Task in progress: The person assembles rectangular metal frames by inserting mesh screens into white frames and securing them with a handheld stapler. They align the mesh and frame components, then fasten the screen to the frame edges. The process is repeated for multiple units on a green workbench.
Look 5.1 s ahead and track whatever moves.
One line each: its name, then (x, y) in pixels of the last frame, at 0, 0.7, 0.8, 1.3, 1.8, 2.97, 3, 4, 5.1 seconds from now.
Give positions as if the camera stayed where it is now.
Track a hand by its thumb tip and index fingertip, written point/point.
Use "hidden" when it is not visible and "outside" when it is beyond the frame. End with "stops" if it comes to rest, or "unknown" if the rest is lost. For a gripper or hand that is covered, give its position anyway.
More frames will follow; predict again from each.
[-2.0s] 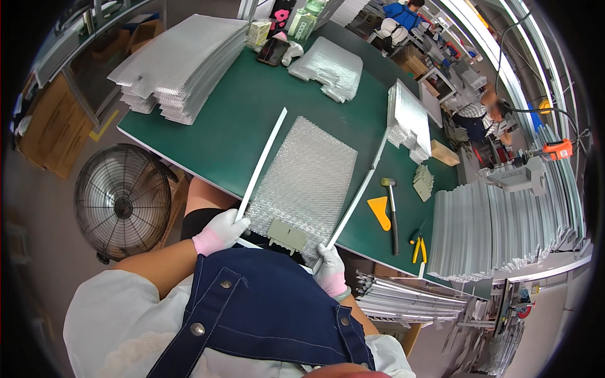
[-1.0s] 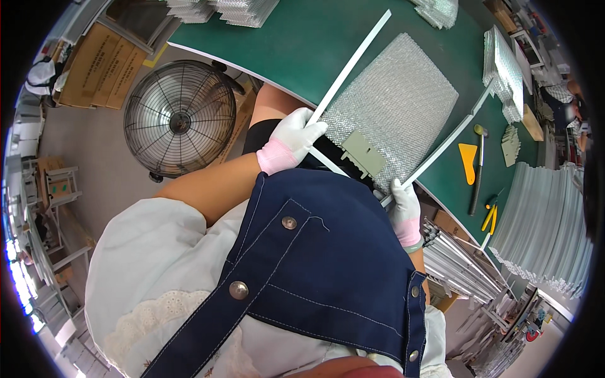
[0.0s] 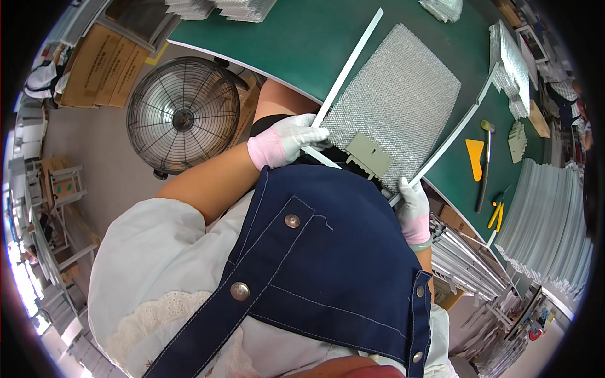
silver mesh screen with grey latch: (393, 106) (394, 103) (393, 108) (398, 122) (385, 115) (397, 122) stops
white metal frame: (446, 146) (446, 131) (445, 139) (448, 154) (439, 149) (441, 153) (441, 153) (439, 155) (446, 153)
left hand: (328, 132)/(333, 128) (338, 126)/(342, 120) (340, 129)/(349, 122) (344, 118)/(346, 116) (330, 118)/(336, 116) (350, 120)/(350, 122) (351, 120)/(351, 122) (350, 130)/(351, 126) (338, 131)/(331, 133)
right hand: (404, 176)/(398, 166) (408, 174)/(403, 163) (411, 172)/(407, 162) (409, 179)/(404, 174) (404, 172)/(398, 165) (399, 172)/(393, 165) (399, 172)/(393, 166) (394, 182)/(390, 183) (403, 185)/(401, 181)

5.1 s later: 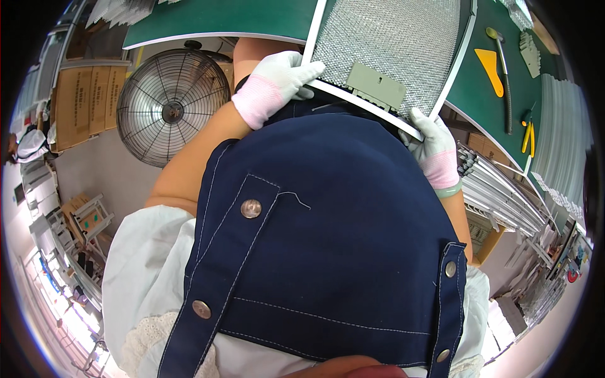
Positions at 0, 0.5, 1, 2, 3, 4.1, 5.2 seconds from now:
left hand: (322, 66)/(317, 71) (317, 78)/(314, 83) (316, 73)/(317, 78) (317, 54)/(320, 56) (334, 63)/(337, 58) (329, 53)/(322, 56) (347, 25)/(342, 31)
right hand: (417, 110)/(413, 107) (417, 107)/(414, 107) (416, 107)/(412, 108) (411, 107)/(407, 108) (418, 102)/(409, 100) (431, 101)/(421, 94) (444, 91)/(431, 83)

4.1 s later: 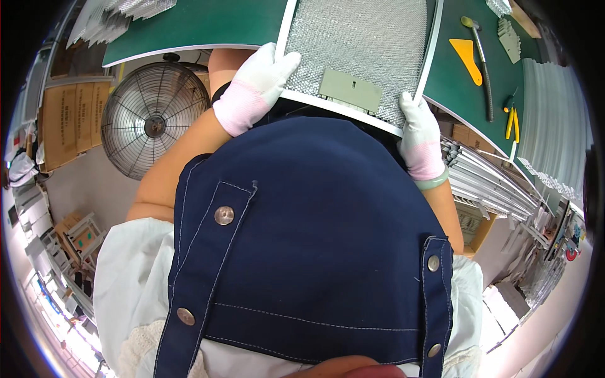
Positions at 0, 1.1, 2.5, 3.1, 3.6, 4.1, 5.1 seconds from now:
silver mesh screen with grey latch: (359, 42) (358, 38) outside (390, 58) (352, 81) (331, 86) (340, 56)
white metal frame: (430, 55) (435, 57) (532, 38) (472, 26) (457, 9) outside outside
left hand: (298, 58)/(293, 61) (313, 29)/(310, 35) outside (230, 157)/(249, 133) (426, 40)/(406, 5) outside outside
right hand: (405, 96)/(395, 90) (418, 84)/(404, 77) (490, 71)/(479, 45) (482, 84)/(466, 71) (459, 36)/(463, 34) (440, 16)/(461, 39) outside

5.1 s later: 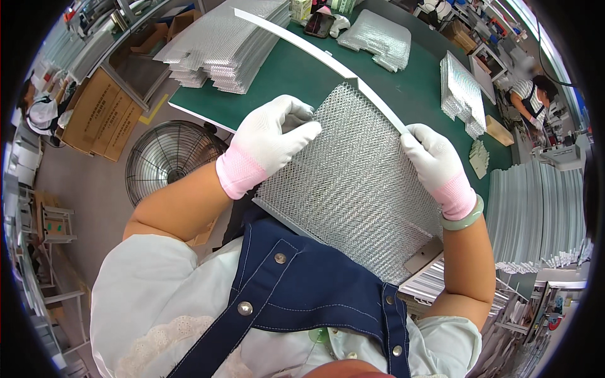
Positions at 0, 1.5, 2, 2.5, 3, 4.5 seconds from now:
silver mesh screen with grey latch: (350, 184) (346, 193) (348, 197) (339, 197) (337, 200) (314, 185)
white metal frame: (392, 117) (388, 128) (391, 141) (375, 139) (369, 141) (353, 123)
left hand: (316, 131)/(310, 117) (374, 130)/(386, 100) (375, 152)/(361, 128) (346, 129)/(330, 115) (346, 139)/(337, 119) (331, 117)/(329, 112)
right hand: (404, 136)/(400, 140) (388, 136)/(393, 147) (398, 154)/(407, 164) (384, 154)/(393, 160) (381, 159)/(392, 163) (369, 140)/(383, 134)

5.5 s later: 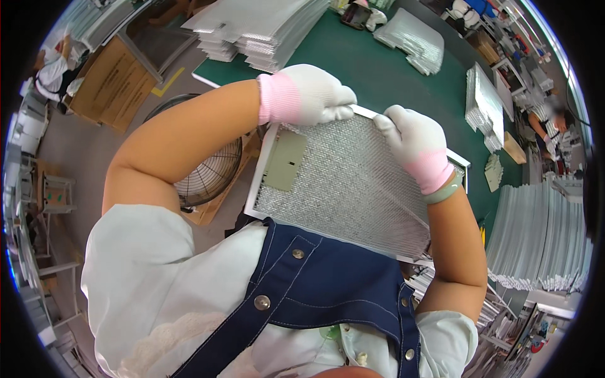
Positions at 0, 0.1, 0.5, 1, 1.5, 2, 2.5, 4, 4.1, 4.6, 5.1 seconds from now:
silver mesh screen with grey latch: (345, 181) (349, 185) (347, 189) (349, 189) (349, 189) (350, 190) (354, 187) (371, 201) (374, 198) (376, 188) (375, 190)
white metal frame: (366, 112) (365, 114) (365, 116) (360, 114) (358, 114) (367, 121) (375, 127) (414, 159) (416, 157) (419, 145) (415, 150)
left hand: (348, 113)/(339, 106) (349, 117)/(337, 110) (352, 120)/(338, 110) (333, 111)/(327, 105) (338, 116)/(331, 106) (349, 122)/(340, 115) (342, 122)/(339, 113) (386, 151)/(379, 140) (388, 148)/(380, 138) (382, 136)/(374, 127) (383, 141)/(375, 132)
right hand: (376, 118)/(393, 127) (376, 121)/(391, 127) (361, 121)/(382, 128) (366, 121)/(381, 126) (363, 119)/(374, 123) (368, 129)/(387, 135) (393, 141)/(411, 146) (433, 179)/(440, 180) (434, 177)/(445, 179) (447, 165)/(456, 168) (442, 171)/(445, 169)

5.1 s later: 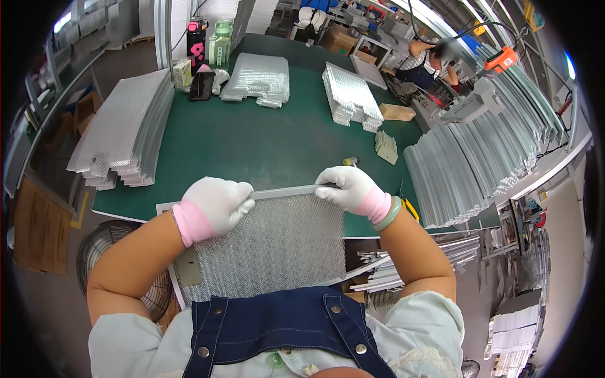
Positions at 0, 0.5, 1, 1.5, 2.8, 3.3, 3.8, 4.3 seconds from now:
silver mesh screen with grey latch: (267, 246) (264, 248) (275, 163) (308, 132) (327, 138) (322, 135) (322, 142) (304, 136)
white metal frame: (282, 192) (279, 196) (315, 219) (372, 162) (371, 177) (372, 164) (374, 177) (368, 151)
left hand: (249, 203)/(240, 199) (249, 206)/(238, 203) (213, 151)/(205, 148) (260, 149)/(264, 144) (252, 193)/(251, 182) (251, 195)/(258, 179) (248, 200)/(254, 172) (281, 87)/(281, 82)
right hand: (317, 193)/(320, 188) (312, 202)/(322, 193) (355, 258)/(342, 242) (333, 176)/(333, 162) (308, 205)/(307, 192) (306, 207)/(306, 194) (306, 210)/(305, 196) (317, 189)/(317, 169)

